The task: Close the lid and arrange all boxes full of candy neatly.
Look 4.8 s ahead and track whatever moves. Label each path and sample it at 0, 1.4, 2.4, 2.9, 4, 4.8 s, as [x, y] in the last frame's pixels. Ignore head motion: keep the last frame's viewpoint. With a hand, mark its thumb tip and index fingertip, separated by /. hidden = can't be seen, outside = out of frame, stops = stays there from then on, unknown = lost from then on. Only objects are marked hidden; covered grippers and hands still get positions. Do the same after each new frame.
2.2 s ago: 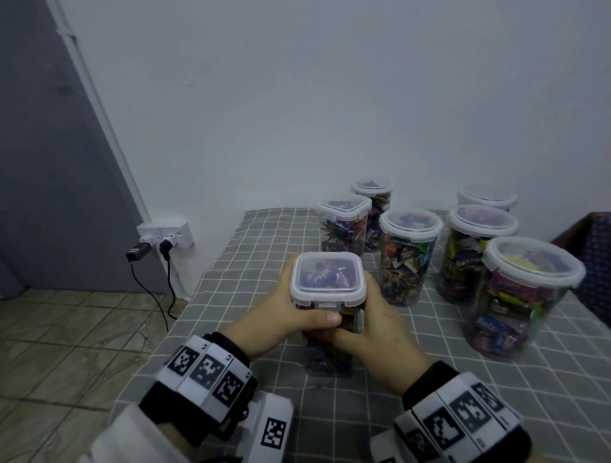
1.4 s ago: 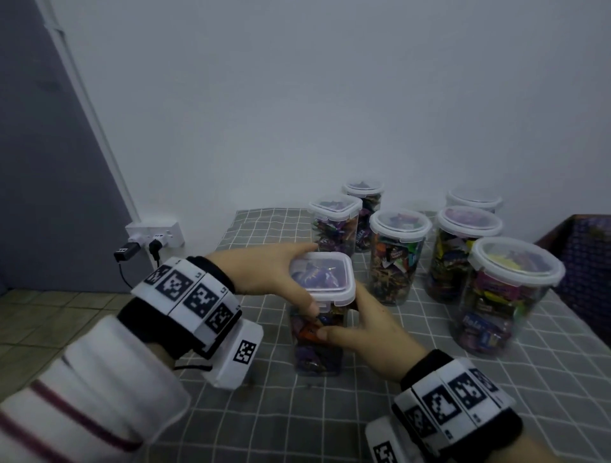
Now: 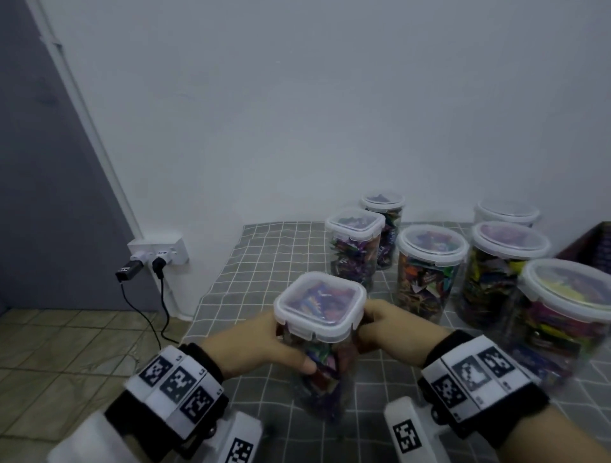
square clear candy box with purple and red sweets: [322, 342] [260, 233] [261, 213] [259, 211] [262, 195] [262, 195]
square clear candy box with orange sweets: [354, 248] [322, 233] [298, 204] stops
round candy jar with orange and green sweets: [428, 272] [428, 272] [428, 272] [428, 272] [428, 272] [415, 276]
left hand: [310, 367]/[331, 316] [268, 238]/[250, 218] [264, 214]/[256, 202] [258, 213]/[255, 205] [349, 267]/[342, 244] [440, 287]/[404, 245]
right hand: [355, 340]/[320, 316] [309, 243]/[339, 222] [283, 212]/[314, 200] [284, 211]/[313, 197] [355, 292]/[358, 282] [524, 313]/[605, 275]

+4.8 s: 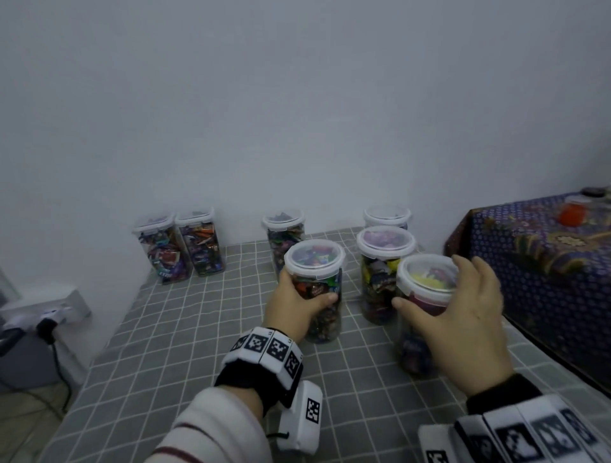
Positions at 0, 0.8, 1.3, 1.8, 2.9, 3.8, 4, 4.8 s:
round candy jar with dark wrappers: [284, 236] [284, 236] [284, 236] [285, 247] [243, 226] [235, 219] stops
round candy jar with orange and green sweets: [316, 288] [162, 305] [159, 287] [160, 279] [164, 269] [170, 271] [171, 273] [180, 270]
round candy jar with yellow and pink sweets: [426, 313] [292, 313] [218, 292] [224, 293] [224, 293] [217, 291] [219, 292] [281, 227]
left hand: [336, 296]/[303, 261] [182, 304]/[141, 290] [177, 286]/[141, 275] [179, 277]/[144, 264] [183, 268]/[150, 257] [189, 273]/[156, 260] [190, 275]/[157, 260] [196, 271]/[165, 253]
right hand: [398, 307]/[449, 262] [269, 324]/[283, 276] [195, 292]/[215, 248] [276, 254]/[310, 216] [235, 244]/[258, 223] [201, 296]/[213, 250] [203, 302]/[218, 250] [267, 221]/[293, 208]

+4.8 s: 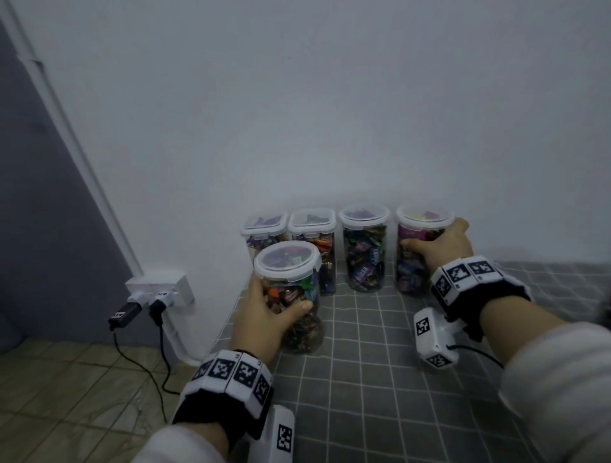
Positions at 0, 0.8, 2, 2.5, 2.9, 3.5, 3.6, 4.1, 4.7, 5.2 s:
round candy jar with orange and green sweets: [291, 295] [298, 297] [351, 330] [360, 313] [371, 299] [378, 291] stops
round candy jar with purple and yellow sweets: outside outside outside [513, 267] [503, 252] [474, 243] [476, 243] [482, 241] stops
round candy jar with orange and blue sweets: outside outside outside outside outside outside outside outside outside [555, 248]
left hand: [310, 302]/[275, 268] [320, 303]/[283, 274] [383, 346]/[335, 291] [385, 327]/[347, 280] [392, 315]/[360, 266] [398, 305]/[372, 262] [400, 304]/[369, 260] [414, 306]/[368, 265] [407, 306]/[363, 265] [399, 305]/[365, 261]
right hand: [405, 240]/[445, 226] [414, 283]/[446, 264] outside [496, 261]/[541, 229] [488, 238]/[532, 222] [462, 231]/[513, 213] [467, 235]/[529, 213] [596, 261]/outside [603, 314]/outside [524, 246]/[572, 232]

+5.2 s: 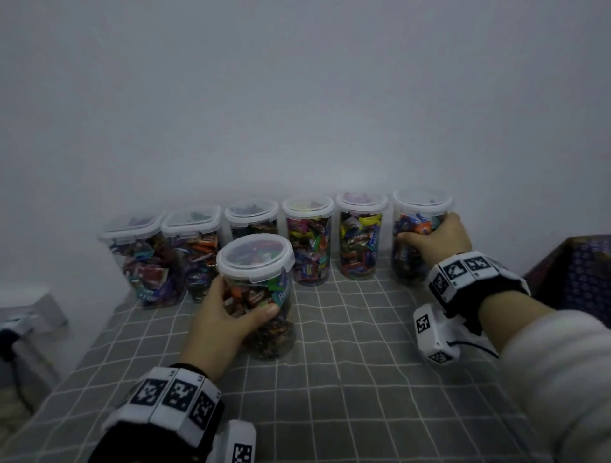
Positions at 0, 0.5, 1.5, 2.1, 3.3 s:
round candy jar with orange and green sweets: [259, 294] [260, 294] [353, 322] [488, 250] [458, 233]
left hand: [275, 305]/[244, 261] [275, 308]/[247, 266] [374, 374]/[346, 298] [337, 237]/[316, 189] [321, 235]/[307, 201]
right hand: [396, 235]/[433, 220] [398, 239]/[432, 227] [351, 340]/[364, 272] [473, 242]/[512, 227] [449, 213]/[482, 171]

